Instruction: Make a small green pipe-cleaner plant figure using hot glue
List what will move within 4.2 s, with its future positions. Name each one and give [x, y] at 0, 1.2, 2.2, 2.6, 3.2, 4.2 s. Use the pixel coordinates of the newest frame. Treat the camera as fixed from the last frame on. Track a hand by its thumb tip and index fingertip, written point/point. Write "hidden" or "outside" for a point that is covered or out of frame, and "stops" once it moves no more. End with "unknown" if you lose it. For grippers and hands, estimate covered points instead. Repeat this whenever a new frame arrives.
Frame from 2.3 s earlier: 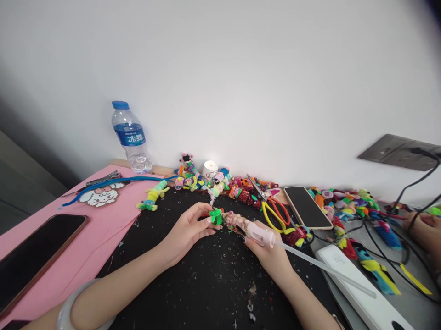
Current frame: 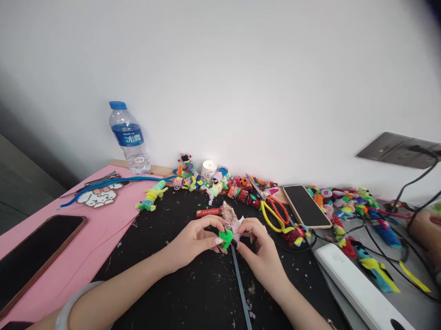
right hand: [239, 242]/[238, 235] [234, 249]/[233, 234] [233, 251]/[229, 235] stops

